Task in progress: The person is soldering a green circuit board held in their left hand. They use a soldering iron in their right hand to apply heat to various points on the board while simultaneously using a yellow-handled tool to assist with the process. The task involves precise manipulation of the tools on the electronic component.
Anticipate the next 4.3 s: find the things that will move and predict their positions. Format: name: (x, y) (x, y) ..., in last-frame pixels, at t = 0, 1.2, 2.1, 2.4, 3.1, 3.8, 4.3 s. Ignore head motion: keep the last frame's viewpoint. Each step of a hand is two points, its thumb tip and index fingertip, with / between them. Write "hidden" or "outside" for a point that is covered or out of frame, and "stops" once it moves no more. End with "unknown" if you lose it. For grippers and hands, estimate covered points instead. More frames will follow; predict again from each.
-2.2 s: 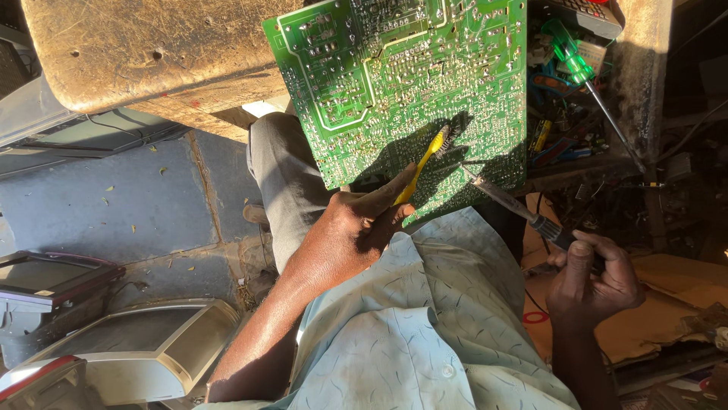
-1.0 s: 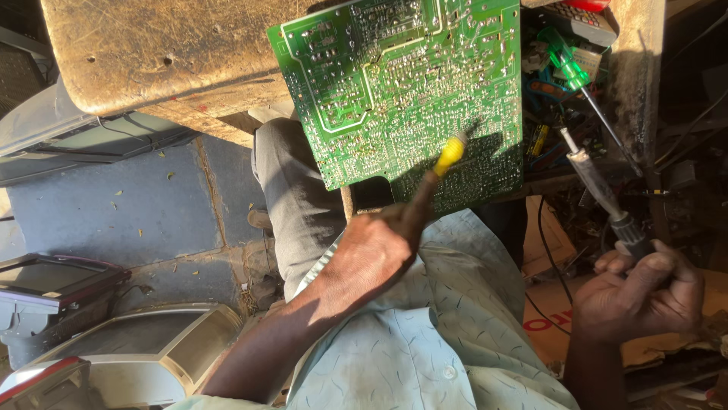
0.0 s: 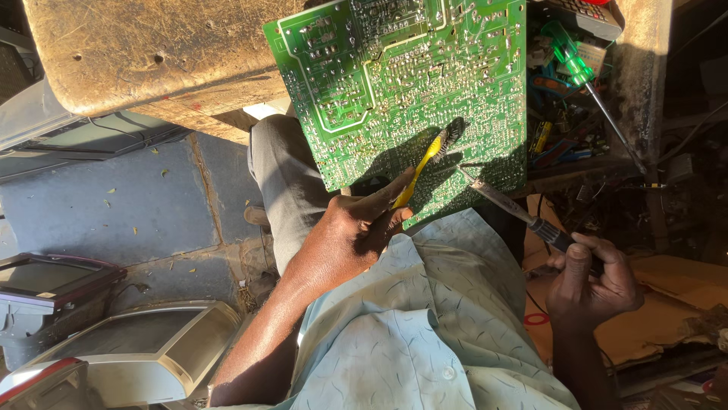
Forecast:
yellow toothbrush: (417, 172) (448, 177) (446, 235) (422, 171) (429, 176) (448, 243) (450, 245)
soldering iron: (531, 222) (531, 220) (552, 216) (531, 223) (534, 220) (596, 213) (559, 208)
left hand: (408, 217)/(415, 162) (409, 235)/(437, 180) (430, 265)/(433, 262) (406, 218)/(419, 162) (415, 225)/(426, 167) (432, 265)/(452, 232) (424, 273)/(447, 247)
right hand: (579, 242)/(571, 241) (573, 237)/(572, 237) (608, 243)/(593, 242) (581, 245)/(573, 242) (578, 234)/(578, 237) (640, 246)/(621, 246) (609, 241)/(596, 238)

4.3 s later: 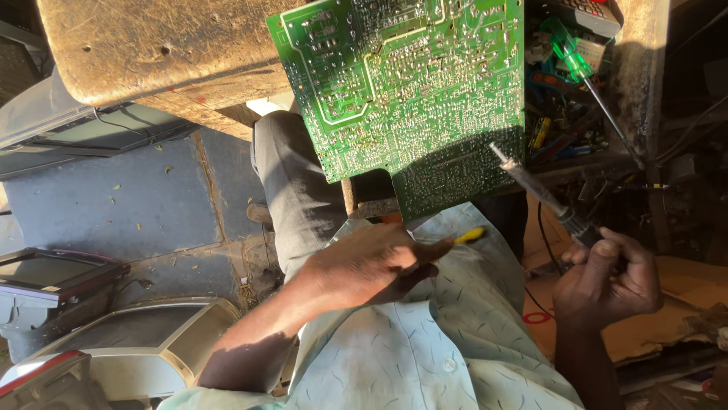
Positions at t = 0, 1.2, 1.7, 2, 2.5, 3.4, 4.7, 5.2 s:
yellow toothbrush: (450, 244) (425, 169) (435, 176) (450, 182) (452, 198) (421, 173) (460, 217) (417, 179)
soldering iron: (559, 210) (531, 221) (531, 221) (534, 222) (565, 216) (532, 221) (588, 214) (533, 225)
left hand: (424, 270)/(448, 245) (411, 218)/(421, 166) (420, 228)/(425, 172) (415, 235)/(442, 181) (403, 236)/(444, 197) (407, 221)/(416, 167) (410, 260)/(422, 262) (403, 225)/(413, 172)
right hand: (608, 242)/(596, 239) (578, 242)/(571, 242) (572, 241)/(570, 241) (577, 243)/(572, 244) (611, 245)/(598, 245) (576, 240)/(575, 241) (634, 249)/(619, 249) (583, 246)/(573, 243)

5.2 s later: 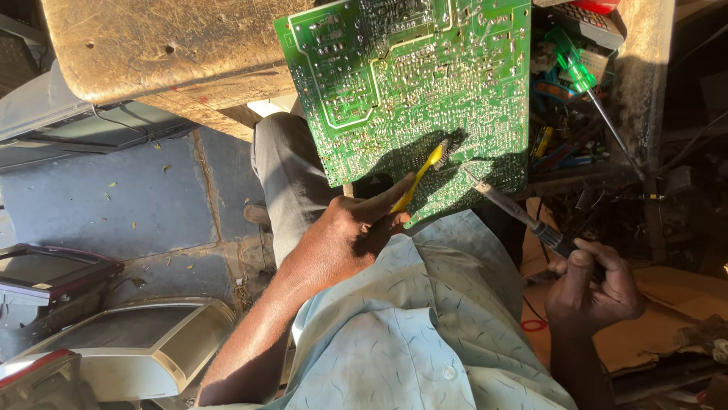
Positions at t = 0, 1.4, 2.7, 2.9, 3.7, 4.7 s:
yellow toothbrush: (419, 177) (449, 246) (411, 176) (418, 182) (452, 231) (409, 171)
soldering iron: (533, 224) (591, 215) (527, 224) (527, 225) (588, 217) (528, 225)
left hand: (404, 223)/(414, 170) (407, 267)/(456, 239) (402, 223)/(406, 173) (406, 228)/(411, 172) (406, 257)/(451, 229) (400, 219)/(404, 169)
right hand: (583, 246)/(573, 243) (636, 249)/(621, 248) (574, 244)/(568, 243) (573, 243)/(569, 243) (636, 252)/(616, 254) (573, 244)/(566, 244)

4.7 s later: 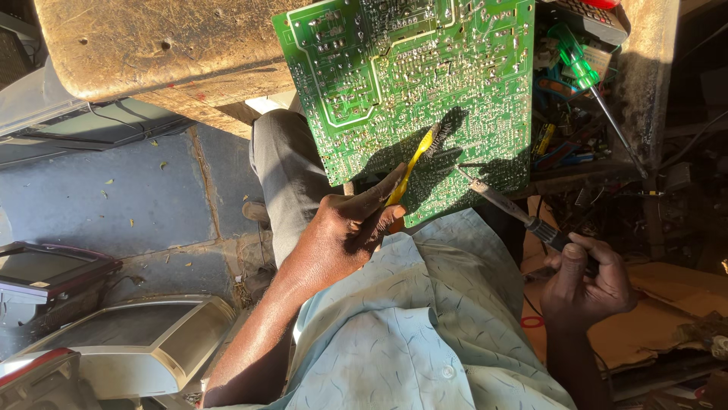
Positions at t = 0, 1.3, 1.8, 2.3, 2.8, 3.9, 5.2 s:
yellow toothbrush: (411, 167) (448, 211) (412, 166) (411, 168) (438, 180) (412, 171) (420, 183)
soldering iron: (529, 222) (570, 213) (532, 223) (529, 222) (529, 223) (532, 225) (530, 219)
left hand: (401, 216)/(405, 165) (401, 252)/(444, 207) (400, 218)/(404, 163) (402, 217)/(408, 164) (395, 236)/(422, 182) (401, 217)/(408, 164) (406, 232)/(413, 174)
right hand: (575, 242)/(568, 241) (614, 244)/(600, 242) (580, 245)/(572, 243) (573, 241)/(569, 240) (568, 241)/(567, 239) (580, 245)/(572, 244) (571, 234)/(578, 233)

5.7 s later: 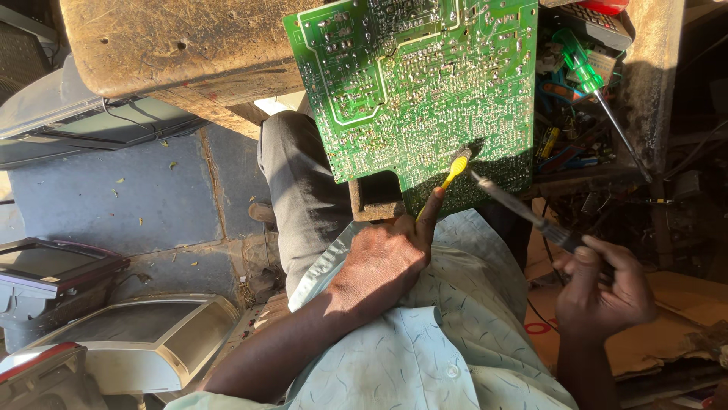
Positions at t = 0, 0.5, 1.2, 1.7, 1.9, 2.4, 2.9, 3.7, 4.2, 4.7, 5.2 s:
yellow toothbrush: (445, 186) (443, 189) (408, 165) (424, 178) (438, 182) (445, 198) (398, 165) (404, 167) (407, 166) (409, 169) (415, 167)
soldering iron: (539, 222) (580, 216) (530, 223) (529, 222) (535, 224) (575, 221) (532, 226) (530, 223) (534, 224) (564, 211) (560, 205)
left hand: (401, 245)/(432, 187) (400, 239)/(429, 194) (394, 211)/(402, 161) (410, 230)/(417, 175) (396, 233)/(427, 180) (390, 247)/(432, 204) (393, 211)/(394, 161) (395, 214)/(400, 165) (397, 215)/(401, 165) (395, 216)/(401, 165) (403, 216)/(408, 165)
right hand: (594, 244)/(591, 242) (621, 246)/(609, 249) (576, 243)/(569, 244) (573, 242)/(569, 242) (586, 245)/(577, 245) (615, 250)/(601, 251) (578, 245)/(570, 244) (575, 244)/(569, 243) (583, 244)/(576, 245) (613, 229)/(602, 231) (608, 223)/(599, 224)

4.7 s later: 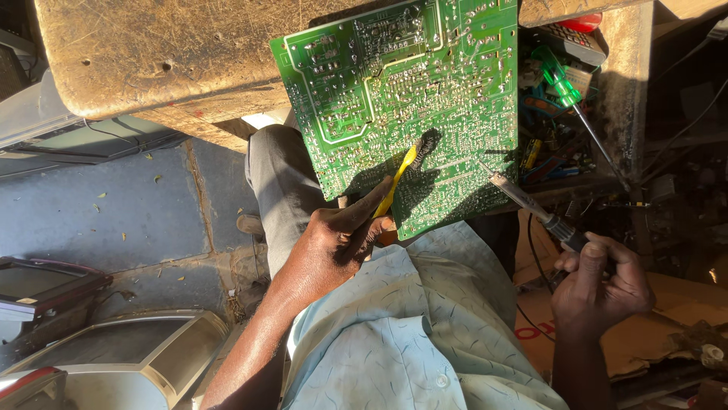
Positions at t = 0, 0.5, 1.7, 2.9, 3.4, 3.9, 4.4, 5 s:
yellow toothbrush: (396, 182) (401, 180) (477, 223) (436, 173) (453, 185) (424, 160) (410, 164) (433, 170)
soldering iron: (547, 219) (543, 213) (600, 209) (543, 211) (607, 206) (545, 212) stops
left hand: (383, 228)/(388, 178) (391, 227)/(394, 178) (410, 228)/(445, 179) (423, 227)/(427, 170) (394, 232)/(433, 196) (409, 216)/(414, 163) (400, 214)/(403, 158) (418, 225)/(424, 166)
right hand: (594, 236)/(583, 238) (588, 230)/(581, 231) (647, 238)/(627, 240) (584, 229)/(577, 230) (650, 237)/(625, 240) (591, 235)/(584, 235) (585, 236)/(577, 235) (583, 231)/(578, 231)

